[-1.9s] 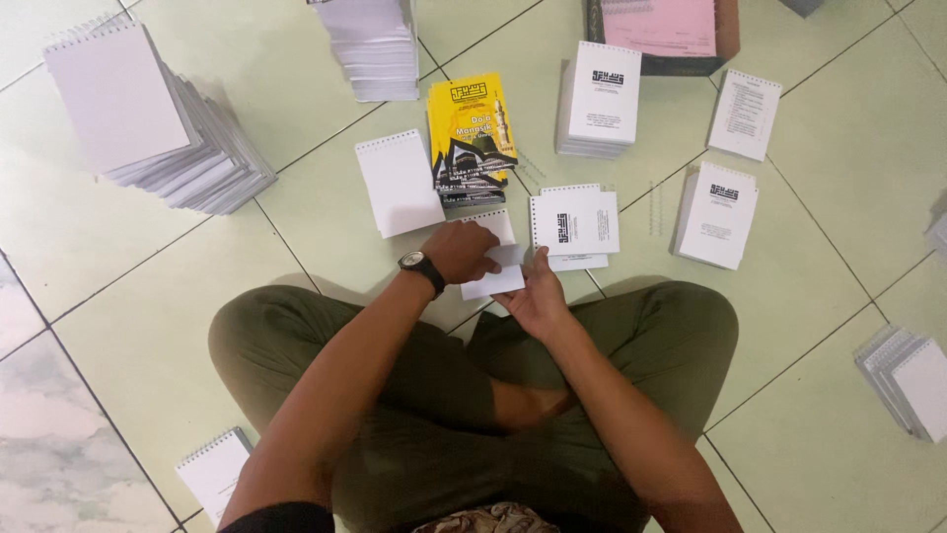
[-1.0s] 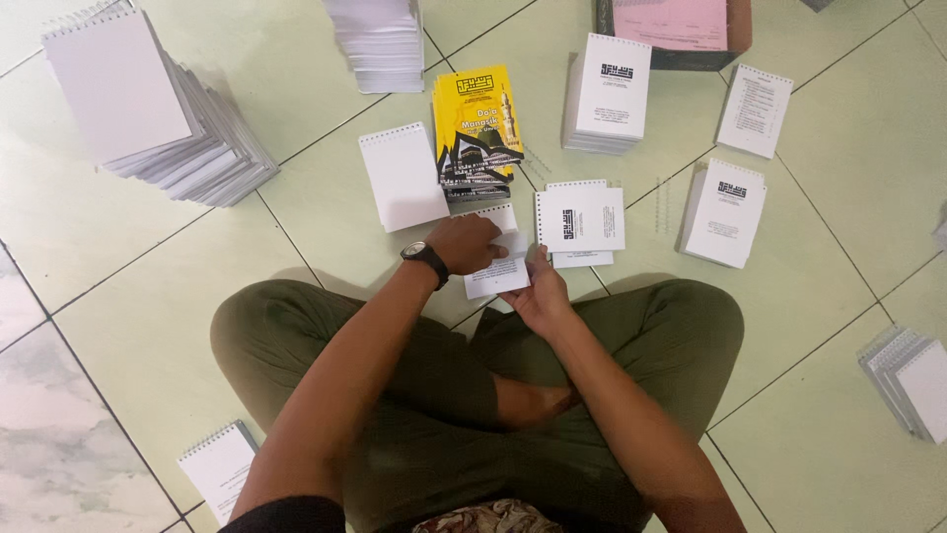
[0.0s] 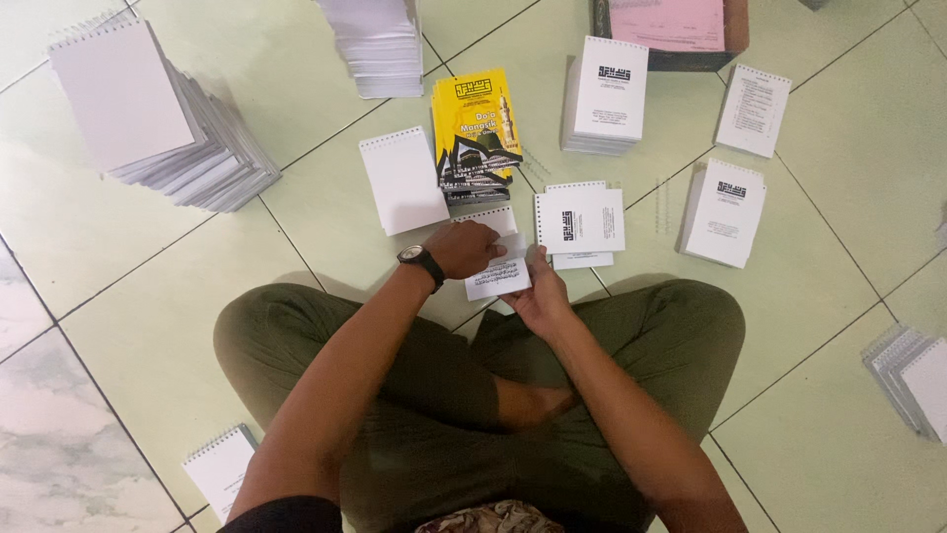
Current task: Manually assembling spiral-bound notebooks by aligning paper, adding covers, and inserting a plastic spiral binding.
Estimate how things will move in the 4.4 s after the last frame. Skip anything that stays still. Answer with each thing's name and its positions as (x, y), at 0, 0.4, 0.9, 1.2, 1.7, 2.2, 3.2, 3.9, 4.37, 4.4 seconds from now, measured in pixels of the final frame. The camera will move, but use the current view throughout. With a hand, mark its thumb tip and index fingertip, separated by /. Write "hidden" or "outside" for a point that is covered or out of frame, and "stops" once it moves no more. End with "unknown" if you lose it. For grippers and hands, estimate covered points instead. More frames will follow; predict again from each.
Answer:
white printed page stack: (494, 253) (495, 253) (494, 253) (494, 254) (494, 253) (490, 246) (484, 277) (463, 258) (477, 235) (474, 233)
left hand: (504, 244)/(497, 240) (505, 245)/(496, 241) (504, 242)/(498, 241) (503, 243)/(497, 240) (505, 246)/(497, 244) (495, 276)/(505, 264) (489, 329)/(497, 300) (428, 272)/(401, 213) (442, 241)/(427, 213) (443, 241)/(432, 213)
right hand: (543, 246)/(511, 257) (544, 245)/(510, 256) (545, 246)/(513, 258) (543, 248)/(511, 258) (544, 248)/(512, 256) (512, 274)/(510, 260) (499, 271)/(498, 260) (477, 272)/(490, 245) (483, 252)/(502, 221) (483, 251)/(499, 219)

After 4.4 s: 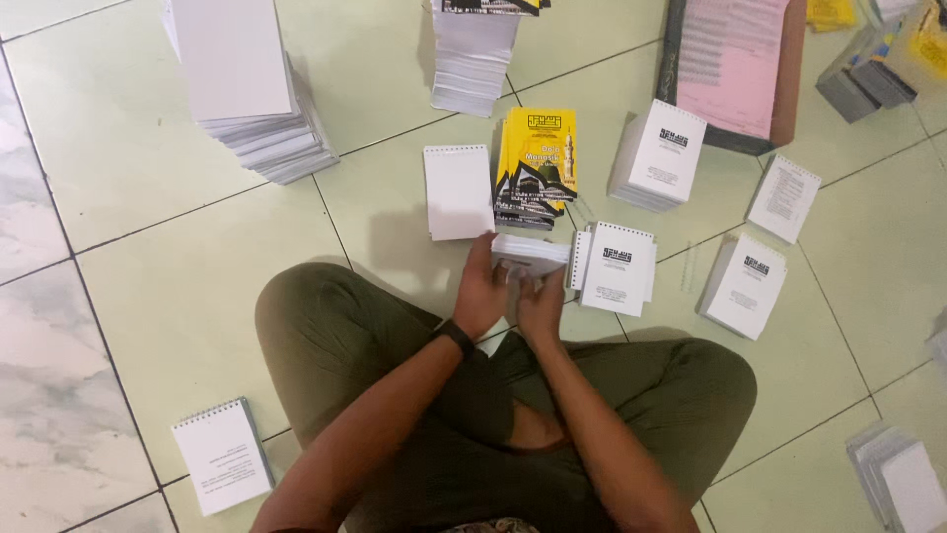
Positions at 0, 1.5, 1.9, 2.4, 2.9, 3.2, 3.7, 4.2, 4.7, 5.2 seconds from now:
white printed page stack: (528, 255) (512, 201) (470, 166) (454, 165) (380, 132) (373, 132) (369, 133) (397, 149) (526, 223) (542, 262)
yellow printed cover: (539, 157) (539, 157) (551, 163) (551, 144) (410, 139) (407, 138) (401, 138) (415, 147) (546, 196) hidden
blank white back cover: (459, 191) (459, 191) (459, 191) (459, 191) (459, 191) (465, 204) (466, 200) (476, 164) (539, 236) hidden
left hand: (503, 256)/(496, 228) (503, 206)/(491, 182) (467, 165)/(466, 148) (448, 157)/(443, 142) (385, 126)/(368, 112) (381, 124)/(368, 113) (379, 127)/(360, 118) (399, 142)/(388, 126) (512, 219)/(495, 183) (512, 264)/(515, 249)
right hand: (528, 274)/(549, 247) (558, 233)/(559, 211) (552, 185)/(585, 173) (563, 183)/(573, 170) (456, 251)/(446, 217) (461, 235)/(452, 224) (474, 235)/(463, 228) (490, 209)/(457, 187) (535, 249)/(554, 220) (551, 279)/(558, 262)

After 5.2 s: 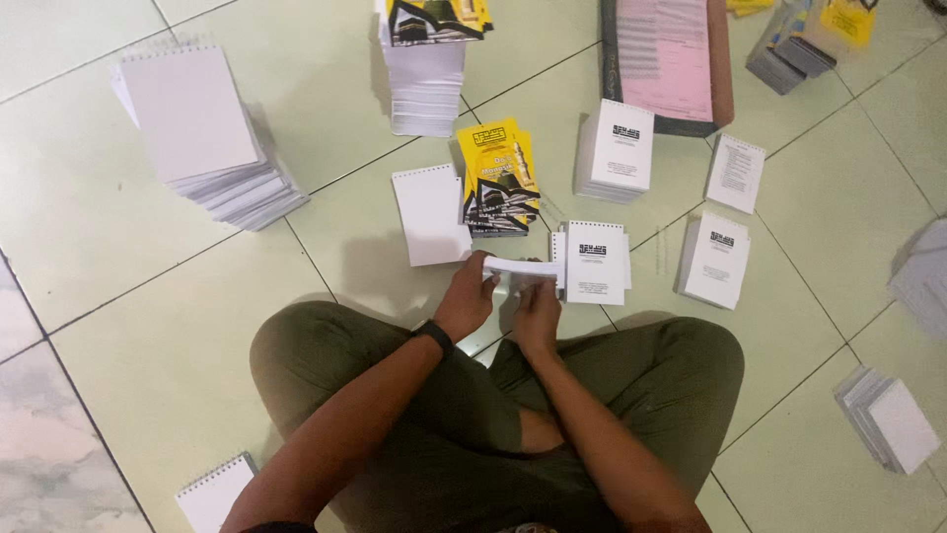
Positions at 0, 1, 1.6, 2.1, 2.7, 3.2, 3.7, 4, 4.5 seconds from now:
blank white back cover: hidden hidden (526, 274) (537, 244) (523, 235) (495, 243) (482, 244) (490, 246) (490, 251)
spiral binding coil: hidden hidden hidden (626, 251) (637, 237) (569, 204) (516, 207) (524, 208) (548, 231)
left hand: (490, 276)/(491, 261) (491, 276)/(493, 269) (492, 275)/(484, 266) (509, 253)/(491, 212) (510, 248)/(503, 215) (504, 250)/(505, 225) (505, 249)/(507, 224) (505, 253)/(510, 224) (514, 268)/(524, 231)
right hand: (530, 284)/(534, 266) (534, 286)/(534, 254) (524, 286)/(533, 286) (624, 246)/(622, 238) (638, 236)/(634, 218) (568, 210)/(572, 164) (510, 214)/(508, 192) (514, 210)/(510, 193) (523, 243)/(518, 224)

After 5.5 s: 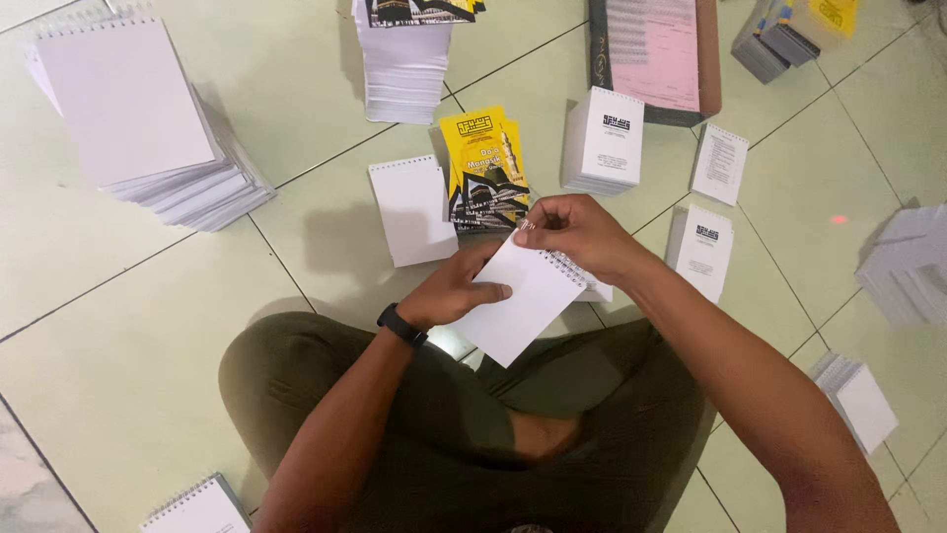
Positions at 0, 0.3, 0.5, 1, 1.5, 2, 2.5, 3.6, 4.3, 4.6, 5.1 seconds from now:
left hand: (515, 287)/(531, 259) (516, 284)/(529, 255) (513, 293)/(522, 257) (515, 288)/(528, 264) (516, 289)/(528, 256) (517, 285)/(527, 256) (521, 288)/(531, 264) (517, 294)/(530, 262) (516, 289)/(522, 247) (513, 278)/(524, 239) (511, 276)/(522, 235)
right hand: (514, 247)/(520, 241) (518, 243)/(522, 243) (520, 251)/(525, 241) (535, 251)/(550, 259) (543, 266)/(562, 262) (554, 262)/(564, 267) (554, 263)/(562, 259) (531, 250)/(537, 242) (526, 253)/(539, 238) (534, 252)/(549, 233) (535, 253)/(552, 243)

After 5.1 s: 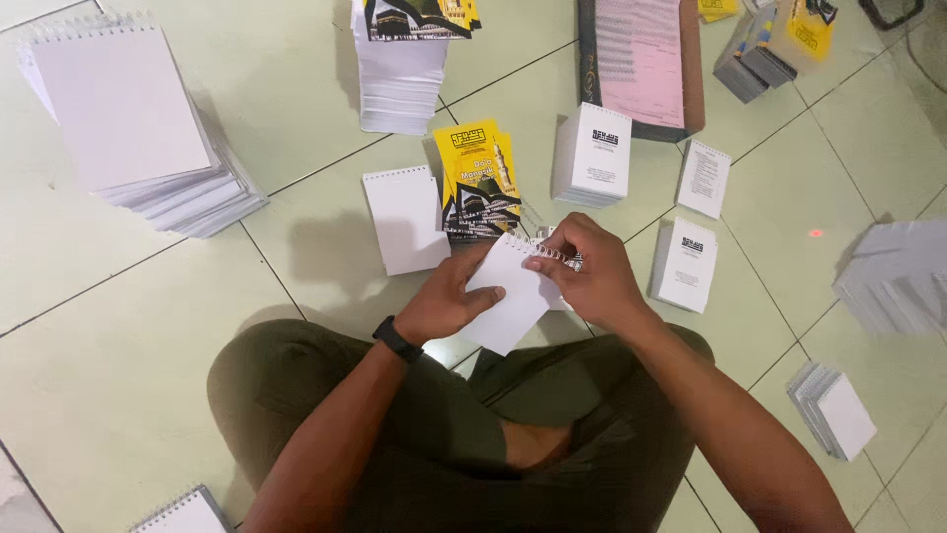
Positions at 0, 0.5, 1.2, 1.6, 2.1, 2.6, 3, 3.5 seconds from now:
white printed page stack: (512, 293) (513, 293) (516, 294) (520, 302) (519, 295) (521, 257) (504, 258) (525, 281)
blank white back cover: (512, 293) (513, 293) (516, 294) (520, 302) (519, 295) (521, 257) (504, 258) hidden
spiral binding coil: (543, 250) (542, 250) (545, 256) (547, 267) (555, 266) (562, 281) (559, 293) (555, 277)
left hand: (505, 285)/(516, 245) (505, 285)/(516, 244) (509, 284)/(516, 261) (517, 291)/(526, 268) (509, 296)/(518, 274) (495, 263)/(524, 263) (495, 270)/(518, 276) (508, 280)/(528, 267)
right hand: (529, 262)/(545, 253) (551, 272)/(562, 255) (553, 274)/(570, 268) (543, 274)/(558, 271) (541, 269)/(550, 259) (547, 302)/(551, 303) (553, 310)/(546, 317) (548, 280)/(543, 262)

